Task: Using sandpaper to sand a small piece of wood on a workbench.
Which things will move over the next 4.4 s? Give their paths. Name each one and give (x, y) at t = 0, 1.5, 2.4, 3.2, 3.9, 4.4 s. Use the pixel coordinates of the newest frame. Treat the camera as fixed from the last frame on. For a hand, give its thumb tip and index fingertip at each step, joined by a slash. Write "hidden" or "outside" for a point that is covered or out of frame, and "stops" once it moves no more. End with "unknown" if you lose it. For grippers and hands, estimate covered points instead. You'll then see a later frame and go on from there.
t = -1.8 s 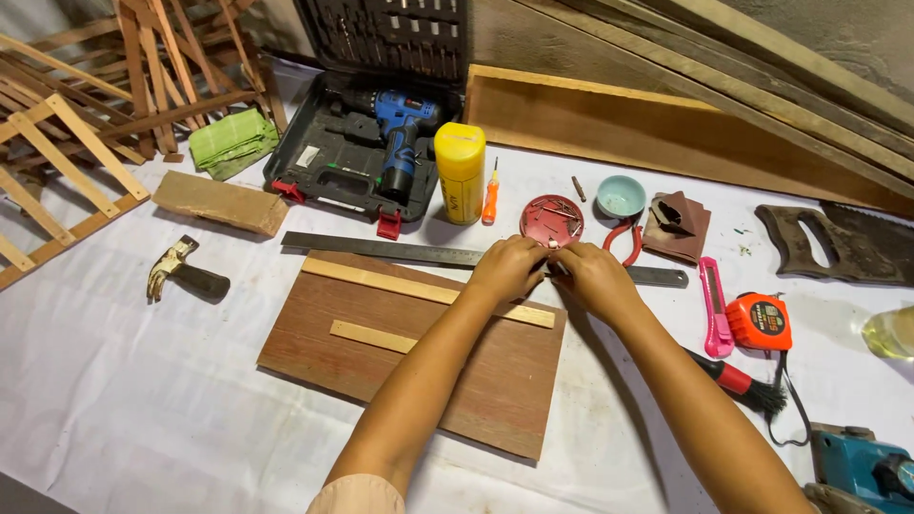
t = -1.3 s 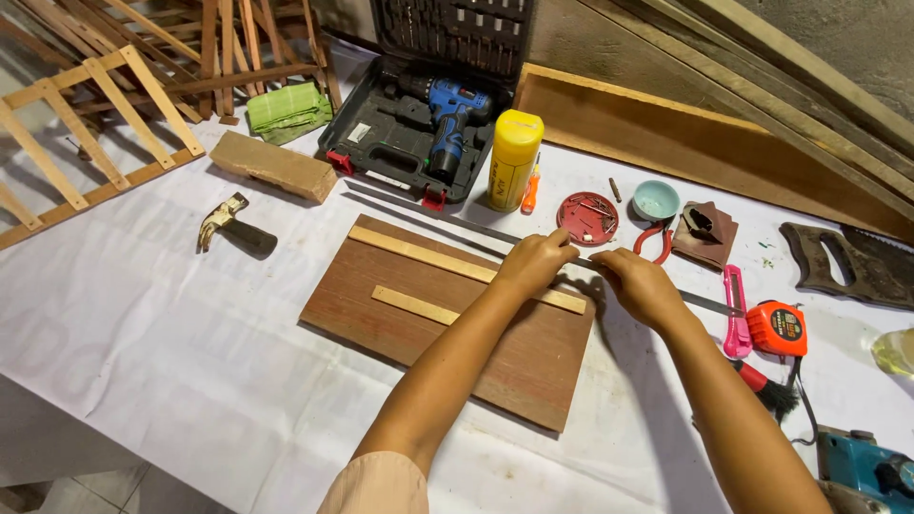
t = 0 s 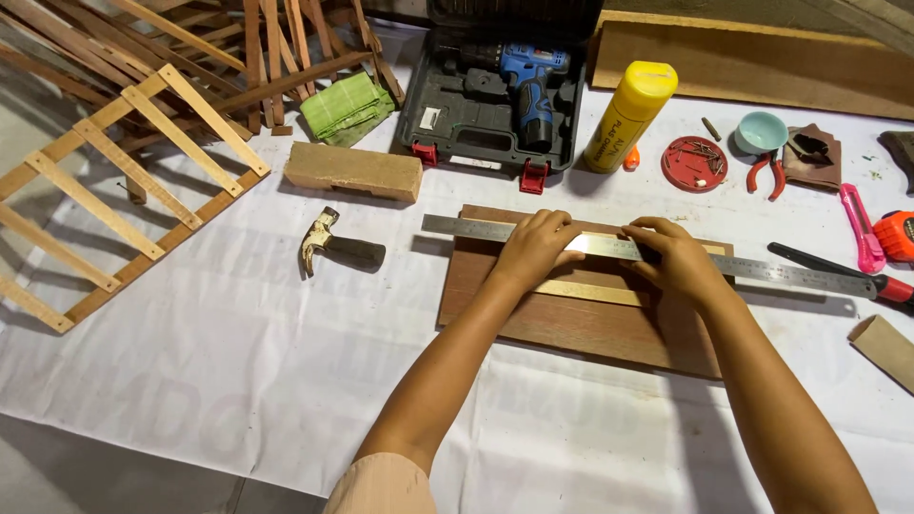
long steel ruler: (646, 251) (666, 255) (676, 260) (686, 263) (673, 268) (667, 269)
left hand: (580, 258)/(578, 231) (577, 263)/(578, 237) (569, 264)/(573, 240) (570, 263)/(571, 243) (569, 263)/(568, 246) (540, 251)/(539, 239)
right hand: (630, 263)/(624, 230) (644, 276)/(642, 247) (646, 272)/(642, 243) (664, 273)/(666, 243) (681, 281)/(691, 255) (612, 283)/(613, 249)

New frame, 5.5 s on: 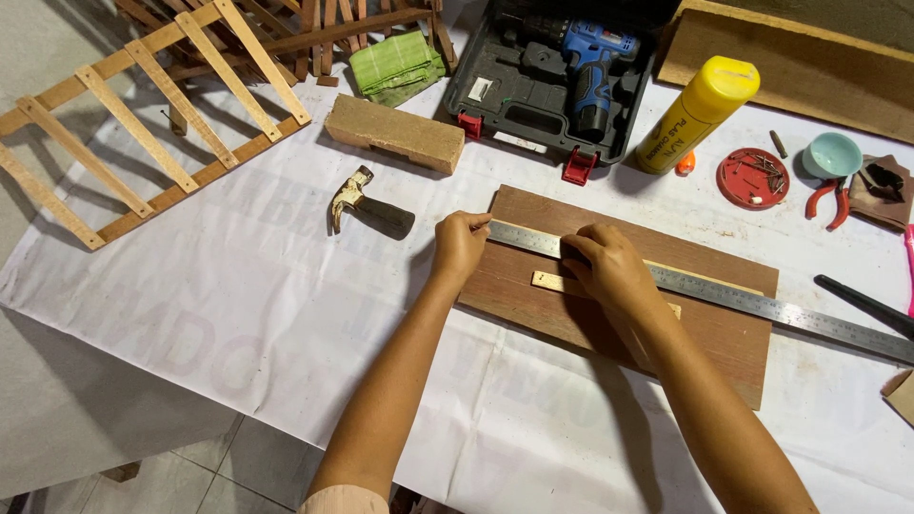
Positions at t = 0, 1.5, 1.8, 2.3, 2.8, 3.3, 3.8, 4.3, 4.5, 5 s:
long steel ruler: (700, 290) (711, 291) (719, 290) stops
long pale wood strip: (623, 258) (620, 259) hidden hidden hidden hidden (657, 266) stops
left hand: (488, 228)/(489, 216) (679, 292)/(695, 275) (683, 287)/(699, 277) (687, 289)/(703, 279) (691, 294)/(704, 281) (690, 291)/(702, 280) (699, 305)/(707, 288) (745, 279)/(746, 266) (772, 241)/(772, 229) (763, 208)/(750, 188)
right hand: (568, 262)/(565, 240) (748, 321)/(758, 291) (772, 321)/(784, 291) (774, 325)/(785, 300) (770, 332)/(785, 311) (773, 330)/(785, 302) (766, 329)/(773, 305) (816, 306)/(819, 282) (845, 262)/(847, 244) (798, 200)/(797, 189)

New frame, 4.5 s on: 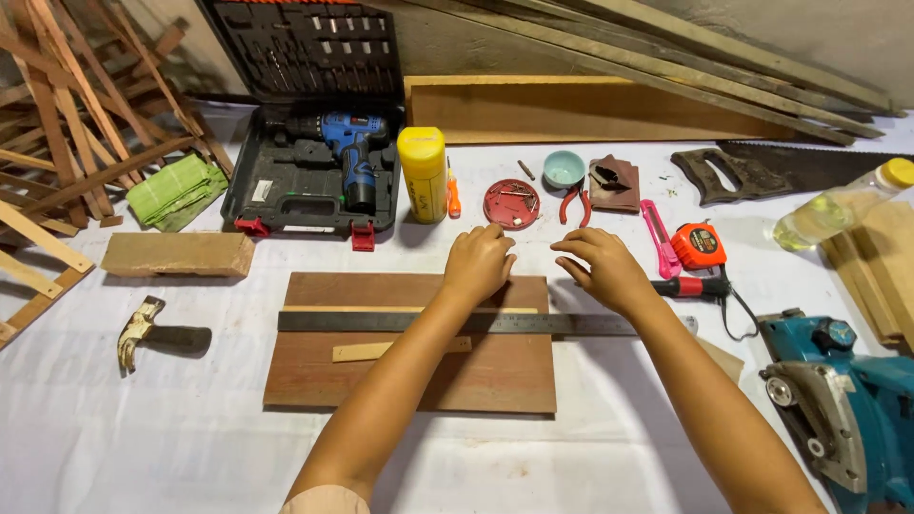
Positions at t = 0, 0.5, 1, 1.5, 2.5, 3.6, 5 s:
small white chalk piece: (517, 221) (517, 221) (518, 224) (519, 226) (519, 213) (352, 293) (367, 272)
left hand: (512, 258)/(510, 247) (520, 225)/(505, 211) (518, 218)/(509, 217) (513, 225)/(511, 220) (513, 212)/(511, 207) (310, 309)/(313, 297) (296, 309)/(298, 295)
right hand: (559, 261)/(555, 246) (533, 214)/(531, 205) (528, 219)/(530, 214) (524, 223)/(526, 218) (520, 216)/(522, 205) (342, 300)/(341, 290) (353, 278)/(355, 272)

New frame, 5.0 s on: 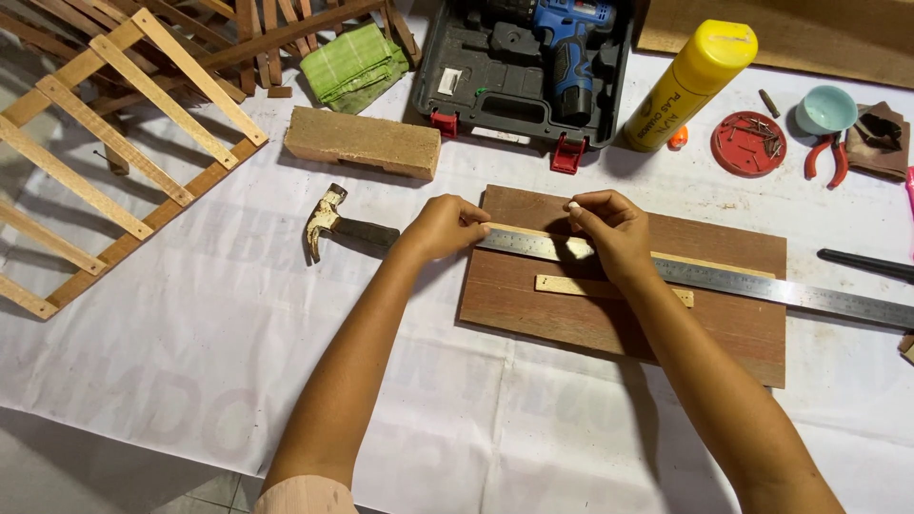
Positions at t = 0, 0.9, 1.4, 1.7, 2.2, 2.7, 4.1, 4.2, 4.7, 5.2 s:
small white chalk piece: (573, 206) (566, 208) (558, 212) (551, 213) (537, 218) (527, 217) (608, 231) (601, 234) (574, 235) (615, 212)
left hand: (488, 233)/(486, 217) (492, 252)/(499, 224) (492, 242)/(501, 226) (490, 239)/(500, 229) (512, 242)/(526, 231) (502, 245)/(521, 230) (521, 255)/(510, 249) (526, 258)/(513, 248) (564, 257)/(561, 247) (562, 257)/(564, 246)
right hand: (571, 211)/(571, 204) (566, 212)/(567, 205) (559, 216)/(559, 209) (553, 217)/(551, 206) (546, 222)/(543, 210) (536, 221)/(532, 211) (614, 238)/(612, 227) (608, 240)/(607, 228) (583, 240)/(582, 229) (614, 221)/(614, 212)

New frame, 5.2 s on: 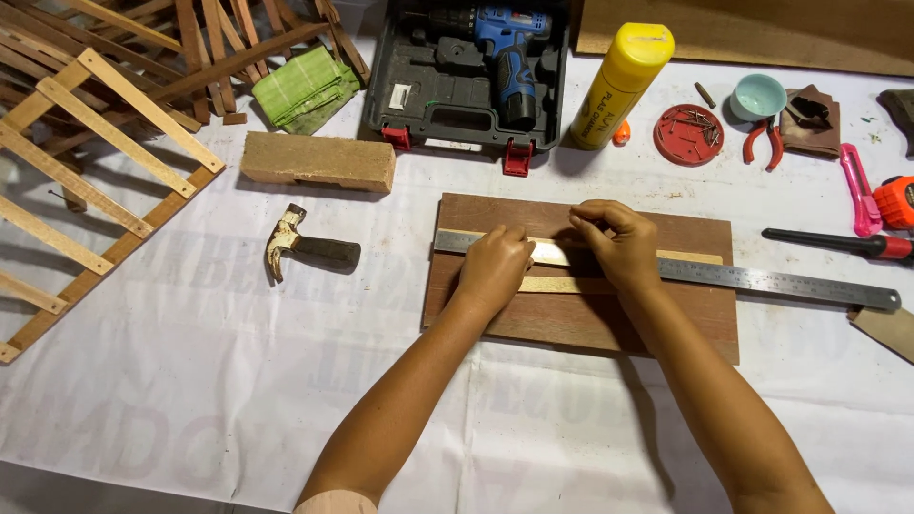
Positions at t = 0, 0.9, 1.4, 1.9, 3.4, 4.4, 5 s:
small white chalk piece: (574, 211) (616, 244) (592, 248) (600, 239) (655, 217) (681, 265) (694, 265)
left hand: (529, 259)/(530, 247) (549, 274)/(539, 251) (570, 274)/(564, 251) (569, 271)/(567, 249) (557, 264)/(563, 254) (584, 276)/(590, 264) (607, 273)/(620, 264)
right hand: (574, 220)/(573, 211) (624, 250)/(622, 236) (597, 252)/(597, 240) (608, 244)/(604, 232) (660, 223)/(658, 211) (684, 270)/(682, 257) (696, 270)/(697, 256)

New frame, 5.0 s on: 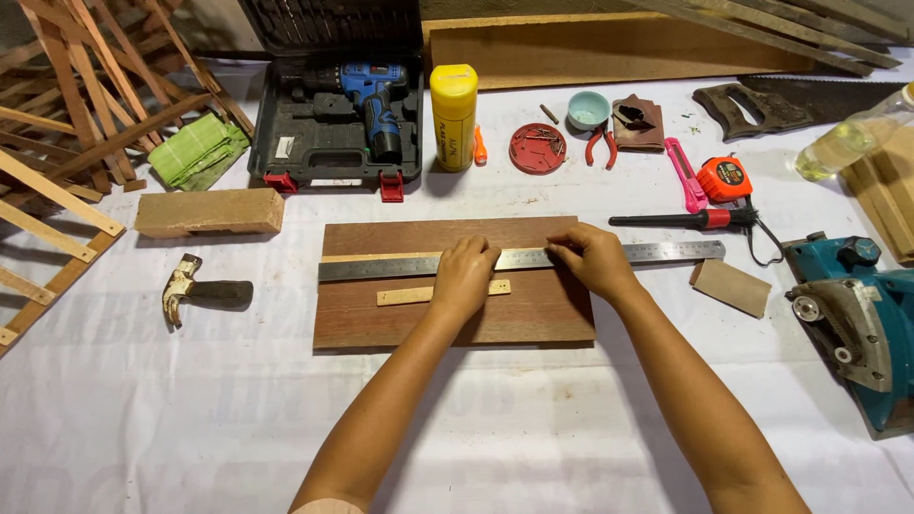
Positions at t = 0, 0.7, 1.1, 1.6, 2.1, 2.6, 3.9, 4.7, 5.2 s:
long steel ruler: (526, 258) (526, 258) (527, 261) (528, 255) (533, 260) (536, 254) (540, 261) (570, 270) (497, 254)
small white chalk piece: (548, 246) (509, 242) (550, 208) (584, 228) (578, 235) (596, 215) (659, 324) (659, 324) hidden
left hand: (485, 265)/(495, 255) (487, 260)/(497, 252) (486, 262)/(496, 255) (487, 258)/(496, 250) (536, 258)/(541, 251) (545, 260)/(544, 240) (569, 268)/(566, 252) (599, 291)/(603, 266) (521, 285)/(528, 261)
right hand: (551, 249)/(551, 238) (519, 251)/(515, 241) (555, 217)/(555, 209) (584, 236)/(581, 226) (575, 245)/(572, 234) (587, 225)/(587, 214) (598, 261)/(593, 244) (618, 292)/(627, 288) (532, 287)/(533, 278)

